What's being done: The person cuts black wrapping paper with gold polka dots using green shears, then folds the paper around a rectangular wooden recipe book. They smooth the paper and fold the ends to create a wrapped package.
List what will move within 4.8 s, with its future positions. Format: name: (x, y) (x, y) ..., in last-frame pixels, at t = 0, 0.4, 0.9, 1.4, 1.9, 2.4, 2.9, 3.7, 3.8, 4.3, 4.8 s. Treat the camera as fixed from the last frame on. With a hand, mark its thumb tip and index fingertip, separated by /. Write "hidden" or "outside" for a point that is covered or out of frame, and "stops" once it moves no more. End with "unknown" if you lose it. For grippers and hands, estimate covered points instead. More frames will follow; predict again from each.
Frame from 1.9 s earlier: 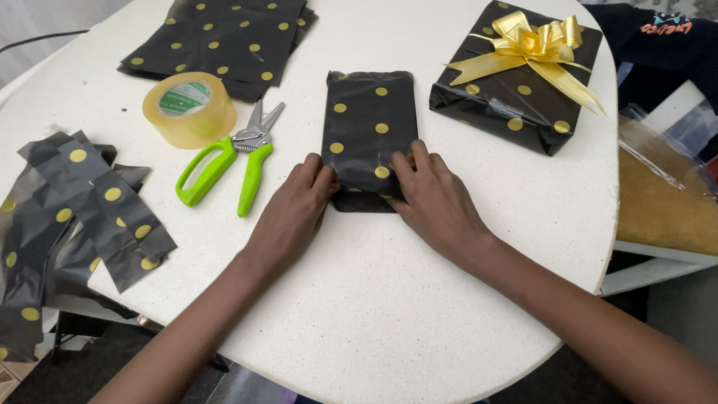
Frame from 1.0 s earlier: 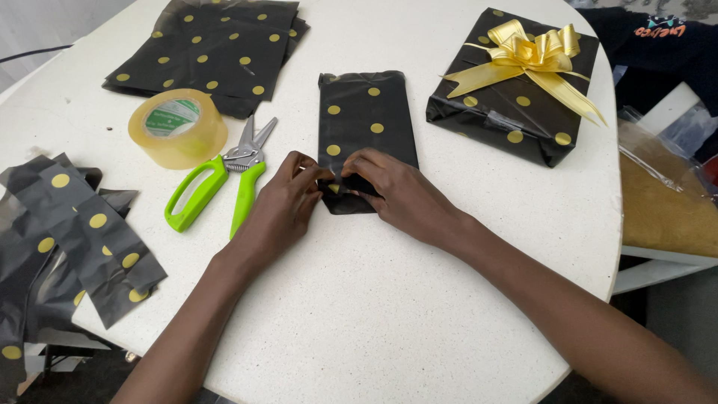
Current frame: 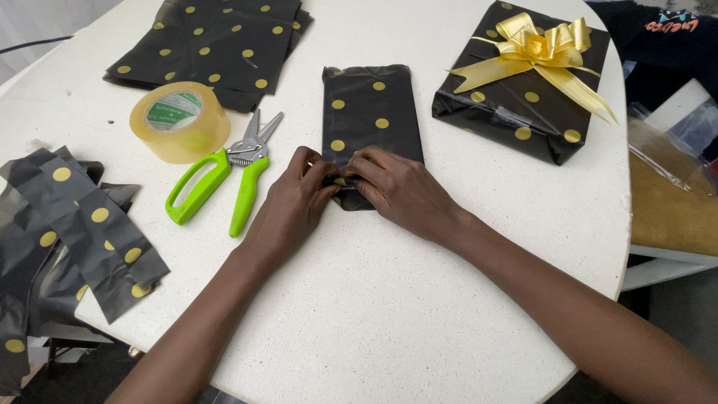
left hand: (338, 189)/(334, 172) (336, 188)/(332, 172) (337, 187)/(332, 173) (327, 191)/(333, 173) (332, 211)/(339, 191) (331, 199)/(335, 185) (334, 199)/(339, 186) (335, 202)/(337, 189) (336, 202)/(338, 188) (348, 202)/(335, 189) (372, 192)/(372, 170)
right hand: (361, 189)/(353, 163) (349, 204)/(353, 171) (356, 190)/(352, 169) (363, 192)/(350, 171) (362, 193)/(351, 170) (359, 194)/(353, 168) (407, 211)/(411, 158) (413, 204)/(429, 166) (411, 200)/(424, 165) (403, 201)/(421, 174) (422, 208)/(423, 182)

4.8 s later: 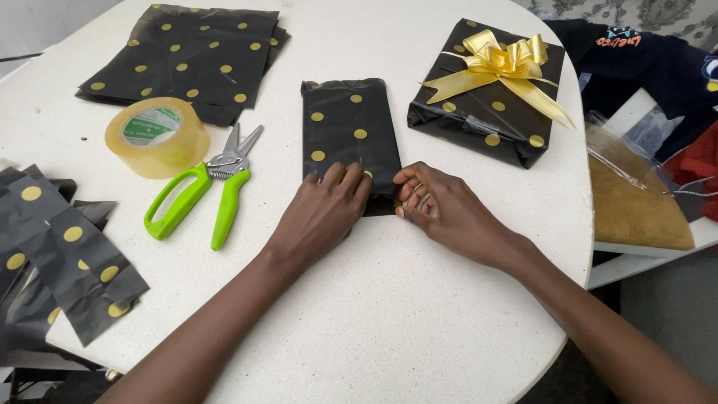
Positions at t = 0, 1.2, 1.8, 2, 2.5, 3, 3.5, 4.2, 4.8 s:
left hand: (356, 202)/(356, 180) (355, 203)/(357, 188) (361, 205)/(359, 190) (368, 209)/(368, 193) (371, 214)/(378, 185) (307, 204)/(323, 178) (322, 202)/(331, 187) (323, 198)/(326, 194) (320, 200)/(324, 194)
right hand: (405, 215)/(404, 190) (405, 197)/(406, 180) (397, 199)/(400, 177) (397, 198)/(399, 180) (400, 196)/(400, 179) (399, 204)/(401, 187) (397, 202)/(394, 184) stops

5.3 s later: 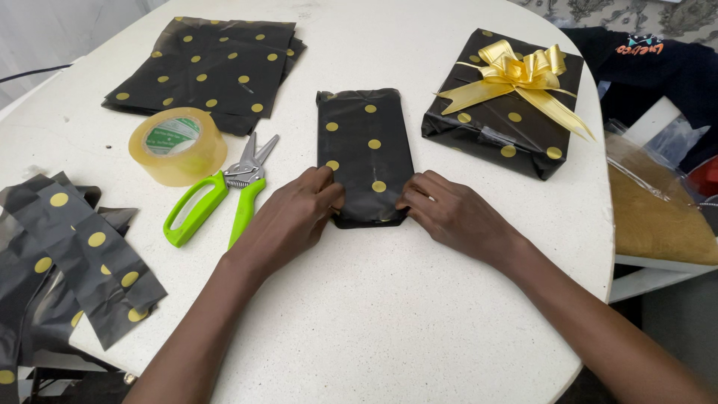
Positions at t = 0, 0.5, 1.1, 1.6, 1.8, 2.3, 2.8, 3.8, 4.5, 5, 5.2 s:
left hand: (329, 210)/(336, 202) (326, 216)/(332, 206) (319, 231)/(331, 218) (338, 235)/(335, 215) (334, 229)/(332, 210) (333, 218)/(329, 212) (327, 219)/(327, 210) (333, 213)/(318, 198) (335, 212)/(331, 195) (334, 211)/(335, 200) (334, 212)/(337, 202)
right hand: (410, 213)/(406, 199) (417, 216)/(417, 205) (429, 225)/(420, 216) (423, 226)/(412, 215) (419, 227)/(410, 215) (411, 228)/(415, 215) (412, 219)/(409, 212) (415, 213)/(421, 197) (410, 220)/(415, 189) (412, 211)/(414, 196) (416, 208)/(415, 194)

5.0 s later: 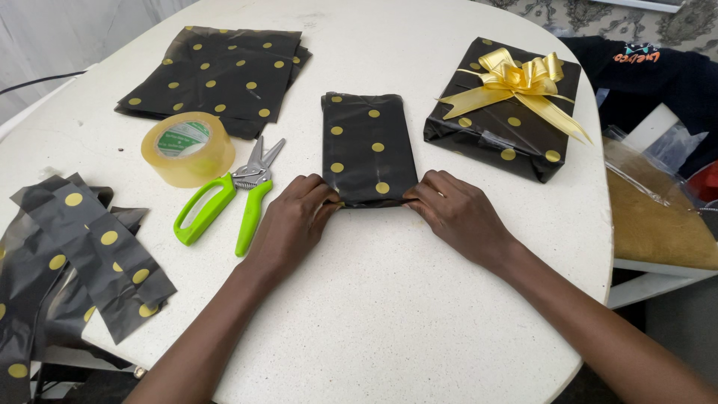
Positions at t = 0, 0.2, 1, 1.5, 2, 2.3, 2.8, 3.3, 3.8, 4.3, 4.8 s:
left hand: (335, 208)/(336, 198) (335, 209)/(338, 200) (332, 221)/(344, 203) (327, 216)/(325, 194) (334, 204)/(324, 198) (336, 204)/(332, 203) (339, 202)/(334, 203) (342, 206)/(328, 194) (344, 190)/(330, 181) (345, 198)/(344, 179) (334, 205)/(340, 181)
right hand: (411, 210)/(412, 195) (414, 207)/(413, 194) (413, 215)/(409, 206) (418, 216)/(412, 208) (425, 210)/(415, 192) (432, 191)/(429, 195) (409, 193)/(424, 189) (409, 207)/(427, 187) (417, 189)/(427, 175) (422, 187)/(426, 170) (418, 193)/(420, 178)

